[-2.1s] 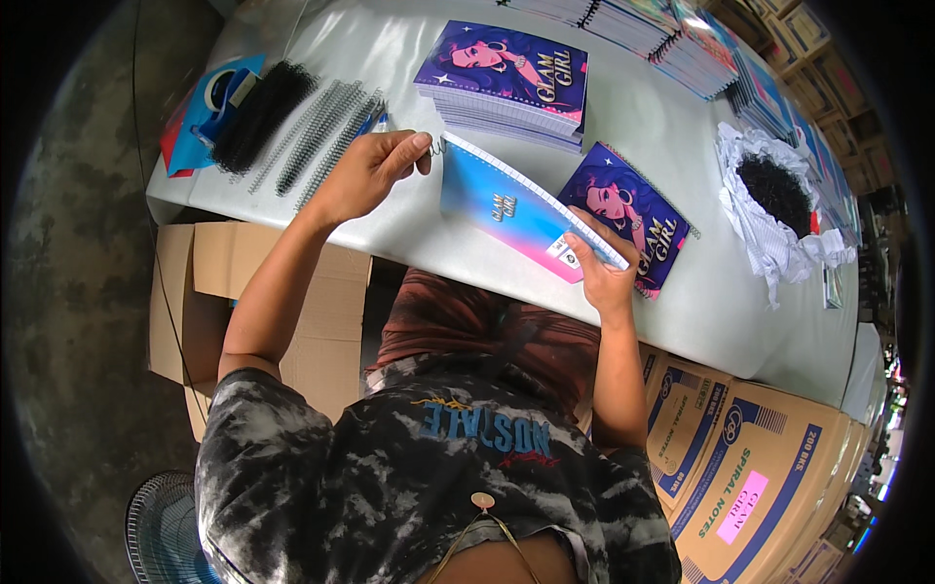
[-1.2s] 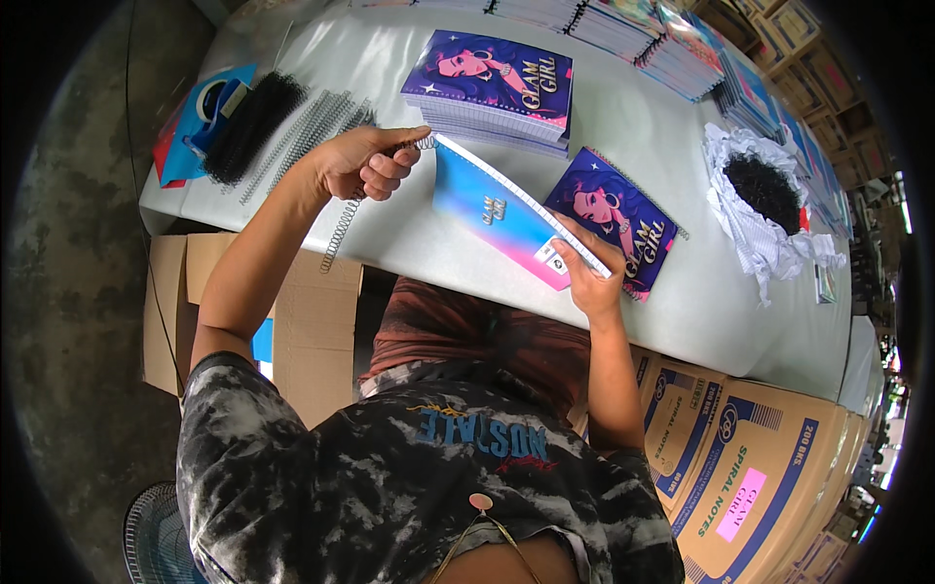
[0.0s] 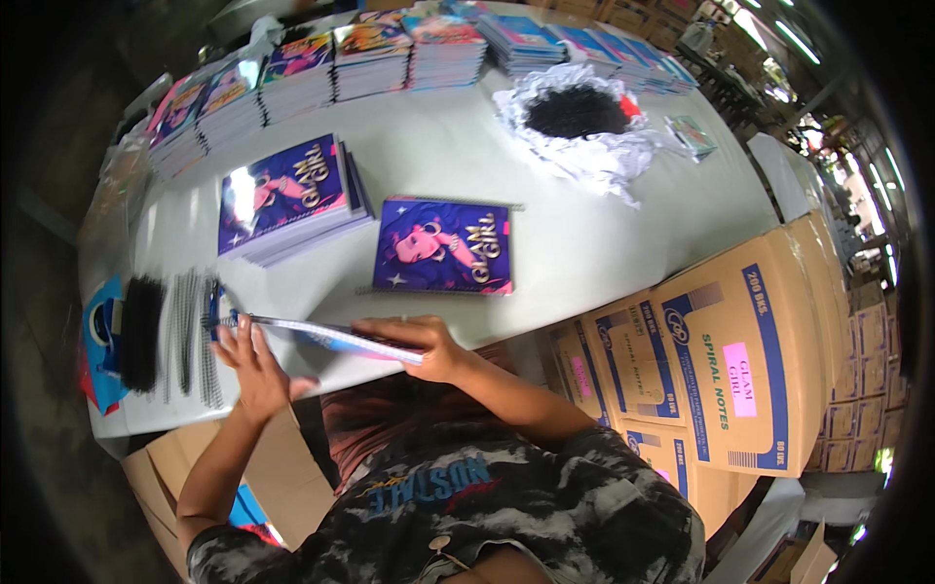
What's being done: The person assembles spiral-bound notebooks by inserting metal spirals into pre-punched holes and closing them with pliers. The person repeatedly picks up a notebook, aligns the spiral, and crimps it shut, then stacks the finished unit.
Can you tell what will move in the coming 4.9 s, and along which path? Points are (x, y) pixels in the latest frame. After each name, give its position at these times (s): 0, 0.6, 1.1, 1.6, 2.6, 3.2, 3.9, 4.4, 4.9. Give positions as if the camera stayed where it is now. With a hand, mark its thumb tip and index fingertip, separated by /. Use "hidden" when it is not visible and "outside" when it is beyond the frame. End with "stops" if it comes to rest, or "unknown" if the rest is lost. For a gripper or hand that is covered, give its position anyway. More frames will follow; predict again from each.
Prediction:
purple Glam Girl notebook: (333, 339) (347, 356) (333, 346) (325, 342) (309, 344) (340, 300) (432, 284) (457, 232) (469, 230)
black metal spiral coil: (219, 310) (234, 326) (261, 326) (286, 323) (288, 332) (351, 301) (460, 241) (491, 205) (491, 194)
left hand: (303, 371)/(226, 322) (353, 394)/(288, 339) (359, 398)/(299, 336) (372, 405)/(320, 334) (380, 386)/(351, 320) (396, 381)/(329, 298) (388, 247)/(378, 207) (433, 286)/(402, 235) (444, 304)/(418, 245)
right hand: (380, 352)/(361, 325) (389, 346)/(366, 333) (374, 346)/(357, 326) (370, 344)/(346, 326) (343, 358)/(320, 329) (348, 394)/(337, 282) (430, 250)/(440, 221) (492, 285)/(518, 249) (504, 265)/(523, 236)

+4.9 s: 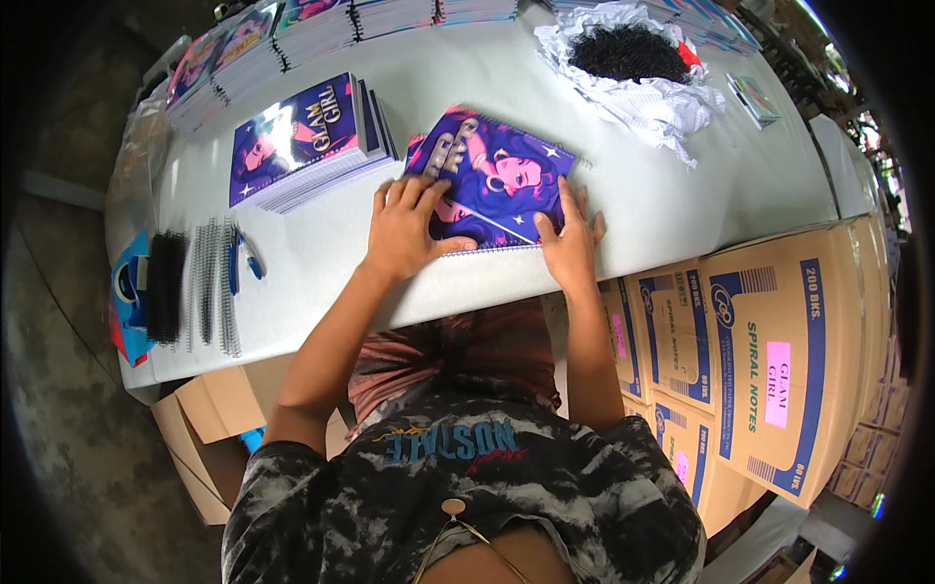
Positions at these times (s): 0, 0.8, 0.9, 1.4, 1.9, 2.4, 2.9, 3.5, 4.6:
purple Glam Girl notebook: (500, 172) (491, 161) stops
purple Glam Girl notebook: (297, 137) (297, 137) (297, 137) (384, 266) (406, 243) (405, 235) (406, 230) (404, 239) (384, 285)
black metal spiral coil: (526, 134) (505, 116) stops
black metal spiral coil: hidden hidden hidden hidden hidden (209, 279) (254, 284) (242, 267) (259, 262)
left hand: (469, 253)/(442, 188) (428, 207)/(419, 177) (379, 178)/(362, 142) (288, 277)/(292, 265) (230, 253)/(218, 263) (199, 240)/(197, 244) (273, 236)/(289, 254) (284, 249)/(280, 218) (394, 365)/(348, 305)
right hand: (537, 213)/(560, 182) (530, 233)/(563, 201) (536, 232)/(568, 200) (416, 270)/(402, 249) (432, 255)/(425, 221) (430, 241)/(420, 209) (434, 235)/(427, 210) (436, 252)/(421, 233) (402, 303)/(381, 280)

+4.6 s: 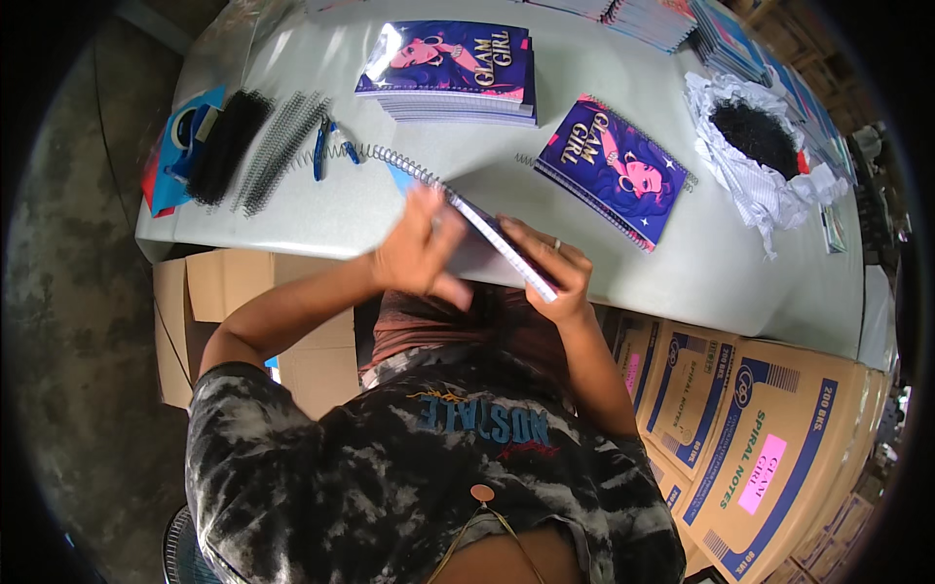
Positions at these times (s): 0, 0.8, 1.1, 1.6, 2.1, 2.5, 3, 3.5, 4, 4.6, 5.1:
purple Glam Girl notebook: (475, 234) (449, 202) (445, 196) (532, 272) (541, 280) (539, 264) (544, 275) (645, 149) (621, 163) (611, 169) (611, 169)
purple Glam Girl notebook: (446, 60) (446, 60) (446, 60) (446, 60) (446, 60) (446, 60) (446, 60) (446, 60) (446, 60) (473, 215) (505, 201)
black metal spiral coil: (373, 152) (412, 165) (433, 170) (587, 215) (582, 245) (586, 233) (598, 251) (640, 227) (596, 200) (583, 200) (583, 200)
left hand: (462, 314)/(457, 236) (482, 309)/(489, 219) (497, 323)/(502, 226) (532, 209)/(539, 204) (541, 218)/(549, 206) (542, 208)/(550, 204) (540, 212)/(550, 207) (569, 130)/(529, 77) (539, 153)/(546, 138) (436, 209)/(449, 196) (284, 118)/(278, 122)
right hand: (506, 258)/(504, 227) (492, 247)/(488, 208) (483, 247)/(485, 201) (538, 220)/(553, 166) (541, 241)/(556, 204) (562, 220)/(563, 209) (557, 224)/(564, 216) (723, 222)/(731, 211) (621, 235)/(654, 229) (517, 235)/(516, 202) (554, 219)/(558, 190)

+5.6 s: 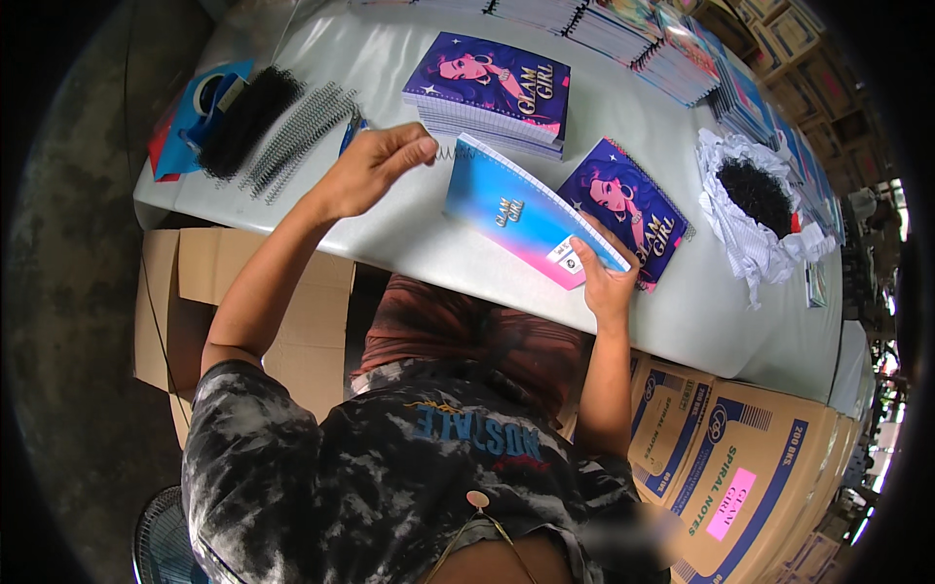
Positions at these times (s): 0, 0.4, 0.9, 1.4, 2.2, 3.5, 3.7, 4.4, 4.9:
purple Glam Girl notebook: (529, 215) (528, 215) (520, 219) (493, 249) (489, 268) (507, 248) (502, 243) (510, 246) (501, 242)
black metal spiral coil: (373, 164) (373, 165) (390, 144) (370, 147) (393, 174) (429, 154) (420, 152) (431, 158) (413, 156)
left hand: (428, 141)/(425, 153) (436, 142)/(427, 162) (471, 164)/(468, 88) (448, 250)/(403, 154) (459, 299)/(440, 192) (489, 238)/(484, 168) (473, 192)/(490, 177) (490, 196)/(492, 171) (476, 187)/(481, 173)
right hand: (574, 242)/(580, 217) (573, 245)/(576, 219) (562, 254)/(559, 226) (533, 275)/(531, 250) (514, 292)/(524, 263) (542, 262)/(545, 236) (543, 252)/(545, 227) (559, 248)/(558, 225) (548, 244)/(546, 217)

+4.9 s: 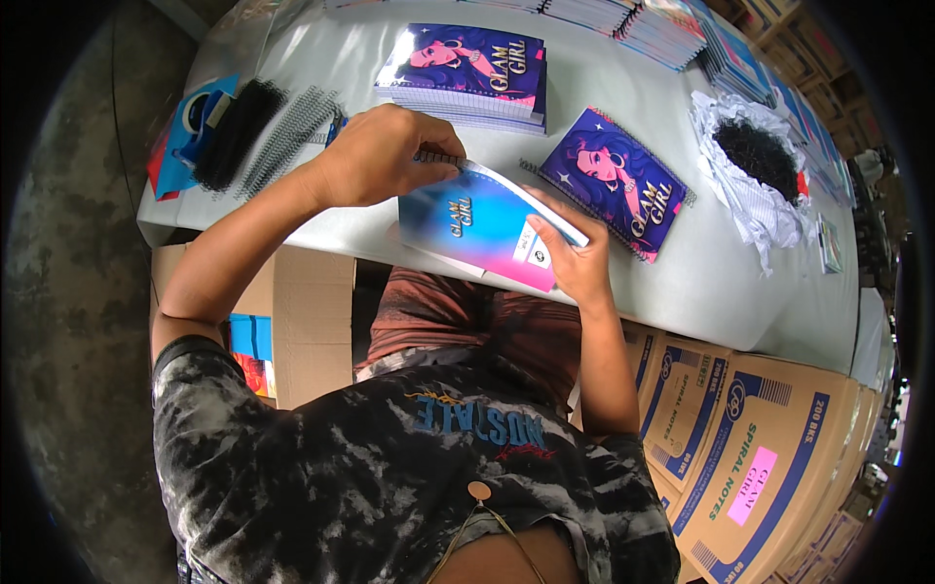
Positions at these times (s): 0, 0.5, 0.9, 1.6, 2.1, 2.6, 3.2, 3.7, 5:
purple Glam Girl notebook: (486, 222) (482, 228) (486, 218) (490, 217) (490, 218) (495, 203) (476, 222) (493, 216) (483, 196)
black metal spiral coil: (383, 146) (383, 146) (387, 136) (392, 134) (394, 135) (413, 118) (400, 147) (418, 140) (432, 138)
left hand: (448, 168)/(454, 154) (451, 177)/(448, 161) (462, 169)/(460, 149) (461, 175)/(464, 156) (465, 182)/(466, 158) (491, 158)/(474, 69) (447, 225)/(399, 134) (462, 175)/(483, 152) (482, 276)/(480, 181)
right hand: (532, 219)/(528, 192) (532, 229)/(527, 200) (533, 223)/(527, 194) (536, 223)/(531, 194) (532, 226)/(525, 192) (535, 211)/(532, 177) (510, 235)/(500, 205) (525, 218)/(526, 193) (519, 224)/(514, 191)

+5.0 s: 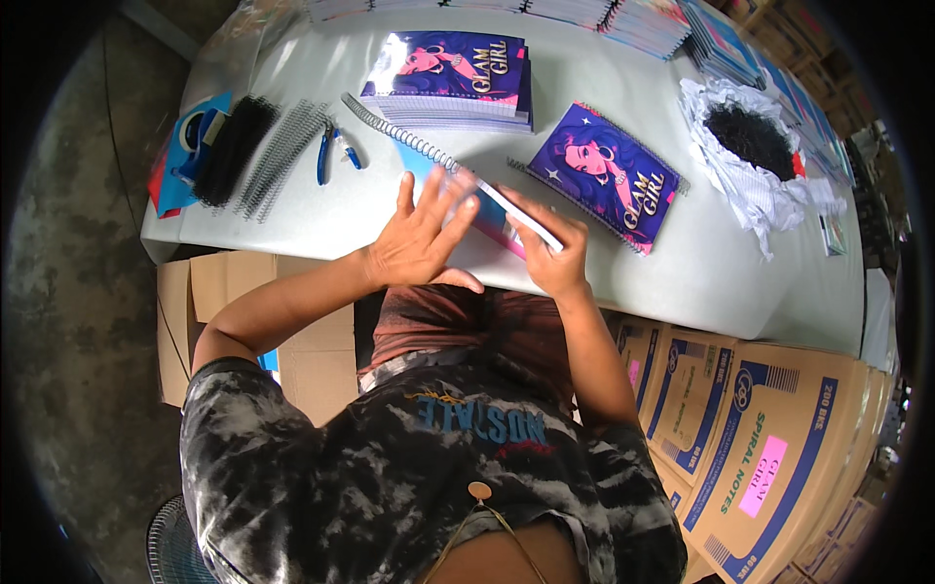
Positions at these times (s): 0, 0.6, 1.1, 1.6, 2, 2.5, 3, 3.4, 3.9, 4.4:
purple Glam Girl notebook: (470, 197) (451, 209) (448, 186) (552, 175) (547, 226) (639, 149) (612, 165) stops
purple Glam Girl notebook: (446, 67) (446, 67) (446, 67) (446, 67) (446, 67) (446, 67) (446, 67) (445, 71) (498, 196) (497, 197)
black metal spiral coil: (416, 143) (414, 171) (438, 165) (551, 190) (603, 192) (668, 104) (633, 131) stops
left hand: (476, 276)/(464, 182) (470, 296)/(449, 190) (501, 314)/(508, 214) (515, 242)/(514, 170) (549, 162)/(559, 153) (576, 102)/(567, 85) (568, 131)/(552, 144) (465, 117)/(469, 88) (313, 135)/(307, 134) (285, 108)/(269, 118)
right hand: (508, 223)/(500, 190) (496, 232)/(480, 200) (492, 227)/(490, 189) (495, 261)/(526, 154) (566, 186)/(580, 176) (696, 193)/(721, 184) (658, 203)/(667, 201) (644, 212)/(683, 207) (555, 213)/(559, 200) (549, 213)/(554, 185)

